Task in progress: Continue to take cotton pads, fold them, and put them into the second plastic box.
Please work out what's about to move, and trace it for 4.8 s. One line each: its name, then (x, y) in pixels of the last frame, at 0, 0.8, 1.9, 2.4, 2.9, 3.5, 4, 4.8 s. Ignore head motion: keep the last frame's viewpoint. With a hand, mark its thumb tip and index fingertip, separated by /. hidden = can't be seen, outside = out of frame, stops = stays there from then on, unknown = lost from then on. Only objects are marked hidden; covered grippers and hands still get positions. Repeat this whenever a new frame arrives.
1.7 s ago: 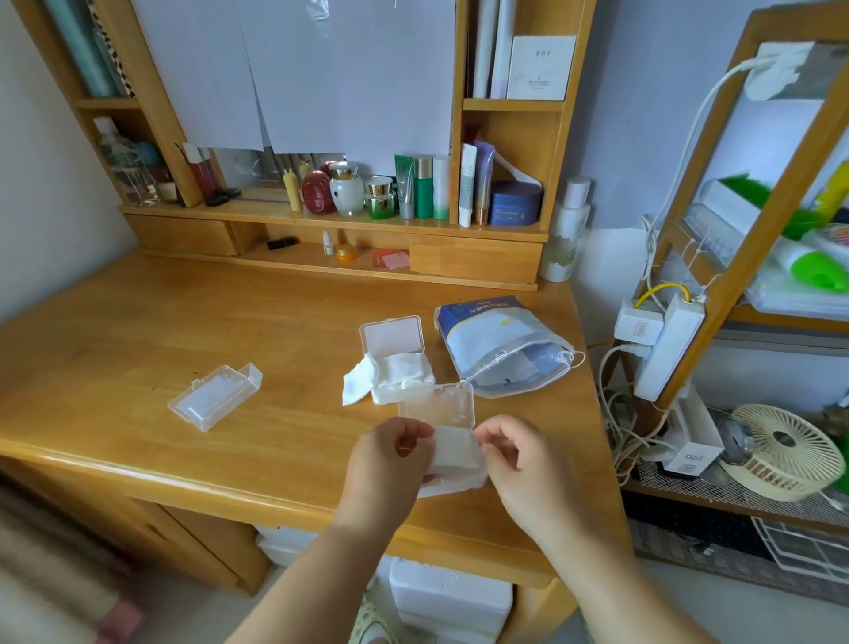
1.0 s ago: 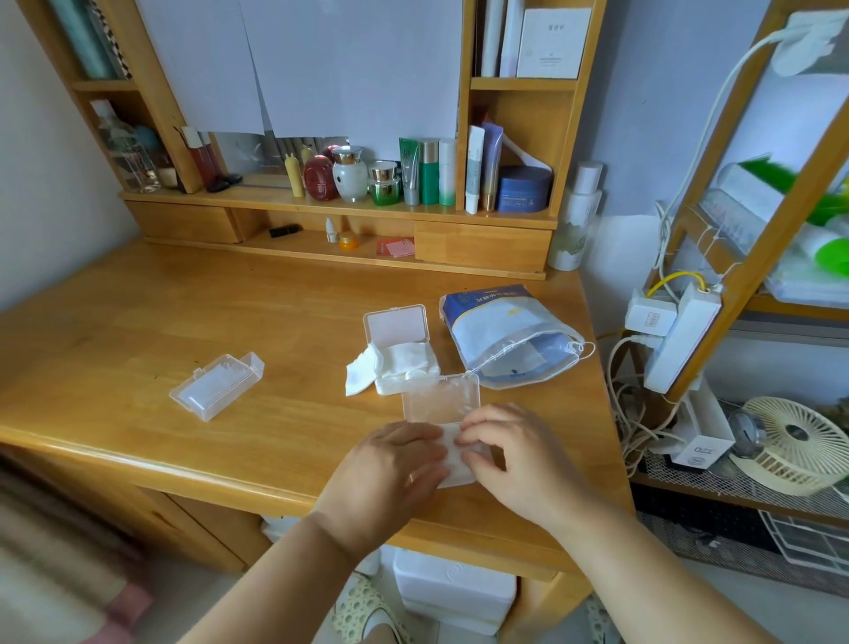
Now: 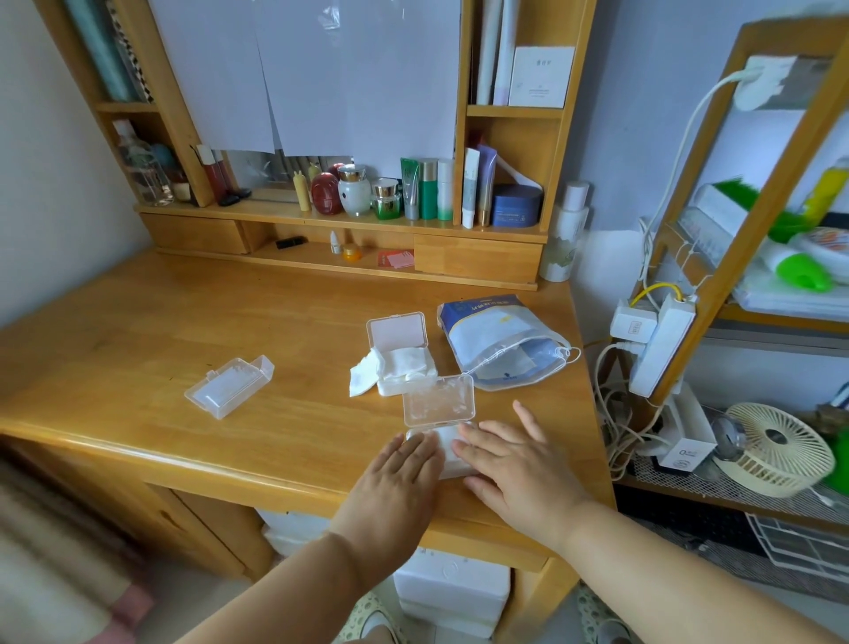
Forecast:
clear plastic box with hinged lid: (442, 429) (442, 429) (316, 348) stops
white cotton pad stack: (448, 449) (444, 447) (329, 360) stops
white cotton pad: (365, 373) (365, 373) (365, 373) (371, 368) (405, 354) (407, 367) stops
left hand: (430, 490)/(438, 461) (437, 480)/(402, 387) (330, 380)/(281, 342) (367, 382)/(358, 365) (387, 359)/(395, 356) (402, 376)/(404, 358) (395, 400)/(398, 383) (403, 378)/(398, 342)
right hand: (463, 493)/(453, 453) (471, 465)/(481, 391) (429, 457)/(417, 446) (427, 392)/(415, 380) (450, 325)/(440, 314) (415, 370)/(400, 351) (409, 391)/(401, 353) (427, 357)/(416, 316)

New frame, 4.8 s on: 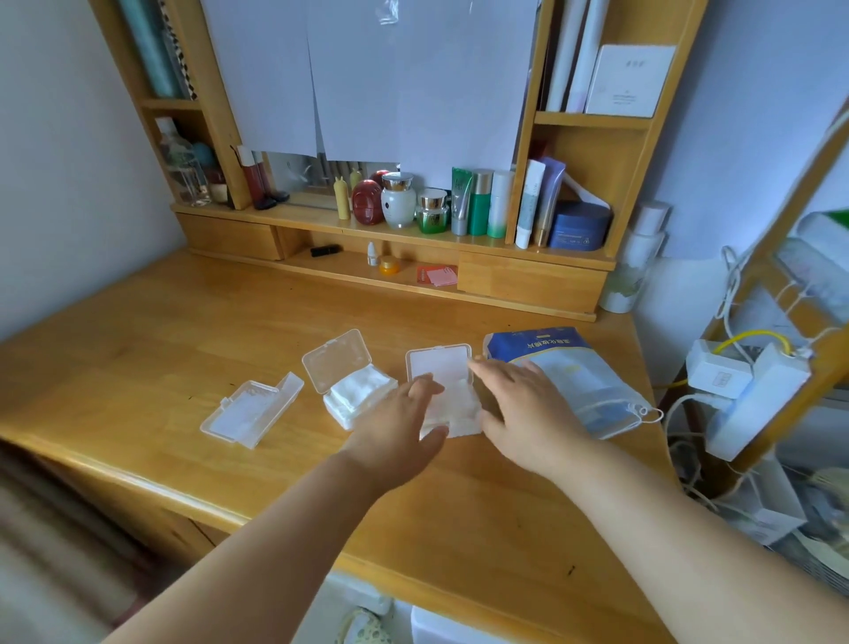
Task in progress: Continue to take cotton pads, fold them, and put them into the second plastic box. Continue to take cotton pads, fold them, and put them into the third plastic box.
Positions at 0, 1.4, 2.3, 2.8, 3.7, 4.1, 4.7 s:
clear plastic box with hinged lid: (252, 410) (252, 410) (252, 410) (252, 410) (292, 391) (542, 509) (530, 501)
white cotton pad: (451, 405) (395, 347) (538, 462) (629, 442) (563, 474) (626, 493) (527, 517)
left hand: (446, 423)/(441, 379) (383, 349)/(390, 353) (510, 459)/(525, 457) (541, 430)/(551, 398) (315, 448)/(318, 443) (519, 580)/(525, 575) (537, 574)/(482, 450)
right hand: (476, 402)/(465, 352) (460, 427)/(452, 417) (533, 458)/(531, 453) (634, 451)/(630, 449) (569, 487)/(561, 473) (639, 490)/(630, 496) (539, 525)/(519, 508)

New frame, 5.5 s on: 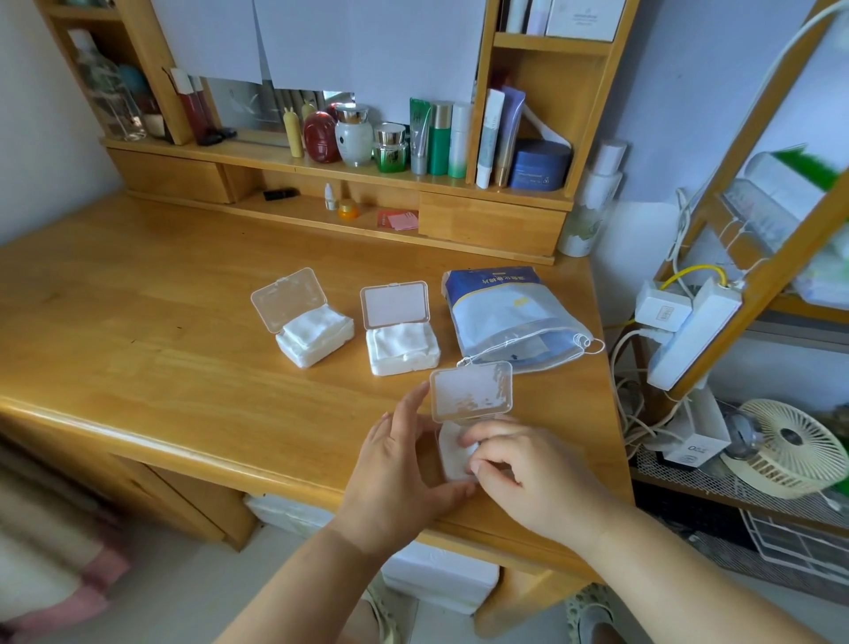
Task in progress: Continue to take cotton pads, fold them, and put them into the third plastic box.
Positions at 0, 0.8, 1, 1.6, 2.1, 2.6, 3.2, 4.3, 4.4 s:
clear plastic box with hinged lid: (472, 420) (473, 419) (472, 417) (475, 420) (422, 397) stops
blue drawstring bag of cotton pads: (513, 319) (513, 319) (513, 319) (513, 319) (513, 319) (513, 319) (535, 313) (532, 341) (532, 341)
white cotton pad: (456, 451) (449, 455) (448, 459) (470, 456) (427, 433) stops
white cotton pad: hidden hidden hidden hidden hidden hidden (528, 307) (536, 387) (524, 393)
left hand: (484, 482)/(433, 374) (463, 479)/(432, 377) (468, 482)/(430, 391) (455, 495)/(445, 473) (421, 492)/(409, 475) (528, 374)/(525, 362) (484, 302)/(512, 279) (527, 354)/(528, 384) (512, 362)/(526, 385)
right hand: (473, 458)/(472, 480) (451, 468)/(452, 486) (449, 457)/(451, 480) (477, 485)/(466, 482) (546, 427)/(532, 420) (548, 379)/(532, 349) (524, 346)/(521, 338) (533, 381)/(518, 368) (522, 380)/(505, 374)

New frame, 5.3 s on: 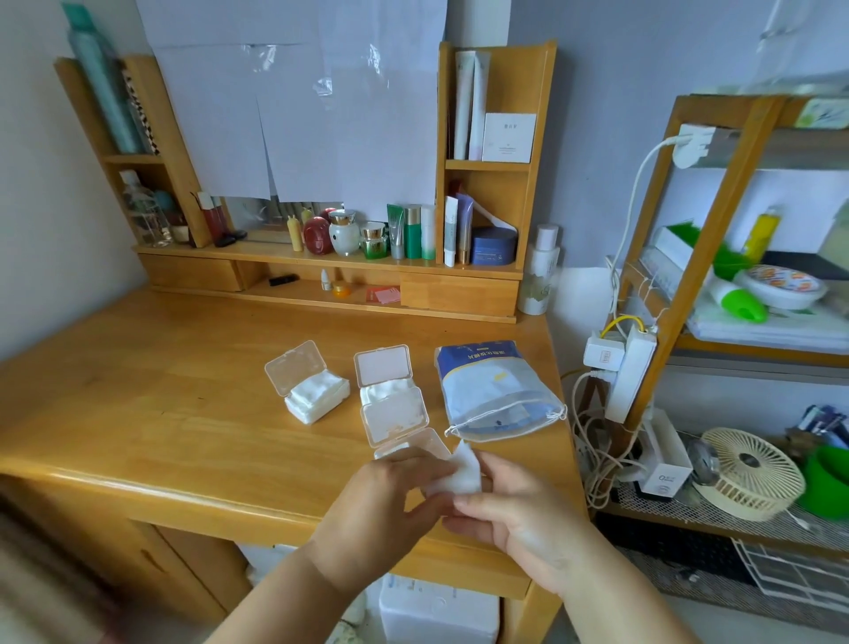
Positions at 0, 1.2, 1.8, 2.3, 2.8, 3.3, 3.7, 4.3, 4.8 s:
white cotton pad: (456, 474) (453, 456) (450, 457) (436, 493) (467, 448) (402, 459) stops
left hand: (455, 496)/(464, 468) (448, 479)/(451, 476) (454, 451)/(438, 453) (434, 452)/(444, 468) (402, 483)/(353, 425) (417, 479)/(351, 407) (417, 478)/(355, 409) (401, 477)/(393, 483) (396, 483)/(395, 475)
right hand: (450, 503)/(434, 464) (460, 478)/(442, 453) (454, 465)/(441, 460) (440, 498)/(434, 507) (476, 439)/(468, 441) (413, 444)/(412, 432) (401, 445)/(407, 425) (401, 448)/(410, 437) (408, 457)/(408, 457)

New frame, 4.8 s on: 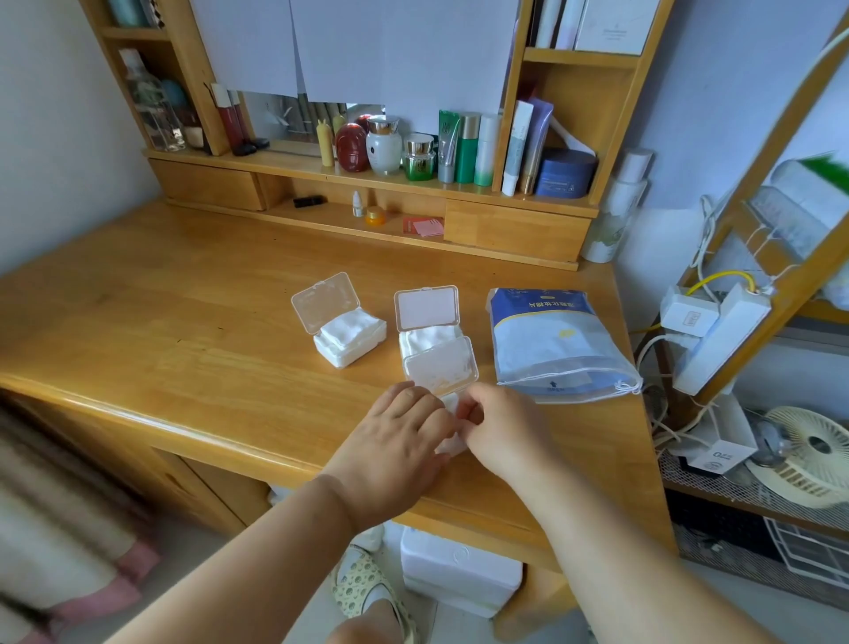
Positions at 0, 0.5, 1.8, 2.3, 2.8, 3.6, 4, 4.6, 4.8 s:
blue drawstring bag of cotton pads: (558, 347) (558, 347) (558, 347) (558, 347) (558, 347) (557, 327) (575, 328) (573, 346) (573, 346)
white cotton pad: (450, 422) (449, 426) (456, 430) (463, 434) (470, 445) (458, 434) stops
white cotton pad: hidden hidden hidden hidden hidden hidden (555, 333) (574, 391) (557, 414)
small white cotton pad stack: hidden hidden hidden hidden hidden hidden hidden (564, 383) (549, 408)
left hand: (445, 447)/(442, 437) (440, 457)/(443, 439) (431, 470)/(458, 439) (446, 463)/(471, 424) (444, 477)/(454, 447) (512, 312)/(537, 295) (531, 337)/(560, 317) (583, 398)/(570, 388) (561, 428)/(556, 415)
right hand: (456, 416)/(456, 417) (456, 440)/(466, 451) (473, 451)/(471, 451) (479, 447)/(473, 451) (472, 452)/(467, 447) (591, 385)/(568, 377) (539, 351)/(539, 348) (577, 409)/(593, 374) (559, 424)/(571, 401)

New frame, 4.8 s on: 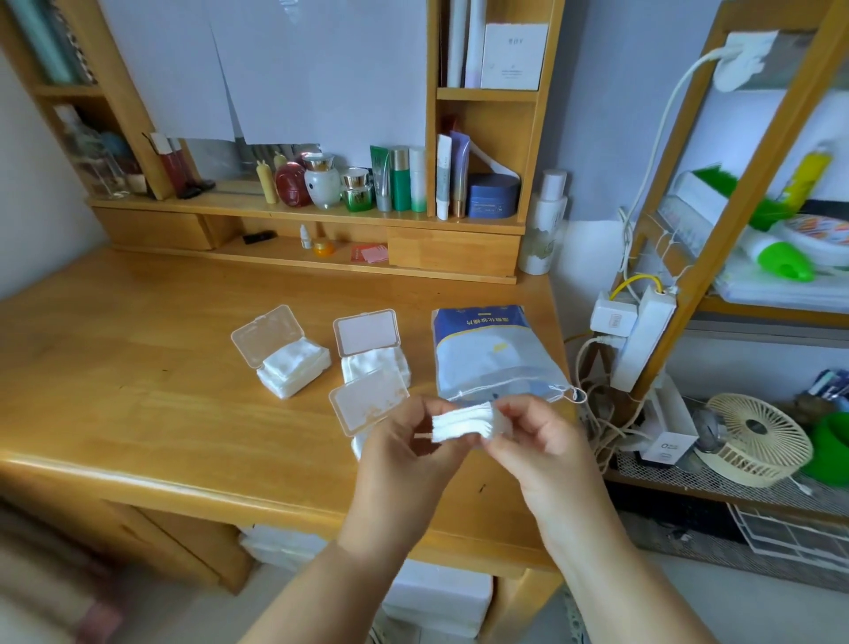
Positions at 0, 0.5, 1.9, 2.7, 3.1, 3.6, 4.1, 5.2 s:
clear plastic box with hinged lid: (373, 417) (373, 417) (373, 417) (373, 417) (381, 440) (381, 441) (382, 441) (381, 430)
white cotton pad: (468, 424) (450, 407) (424, 417) (376, 436) (396, 465) (403, 466) (396, 466) (392, 463)
small white cotton pad stack: (468, 418) (455, 399) (486, 362) stops
left hand: (474, 436)/(465, 424) (467, 441)/(455, 427) (413, 415)/(420, 414) (367, 429)/(379, 413) (395, 454)/(381, 421) (391, 456)/(384, 438) (385, 438)/(391, 432) (375, 478)/(380, 468)
right hand: (472, 432)/(480, 410) (459, 417)/(447, 404) (424, 418)/(428, 386) (410, 498)/(413, 454) (393, 501)/(428, 396) (395, 502)/(411, 448) (399, 504)/(413, 485) (383, 485)/(389, 461)

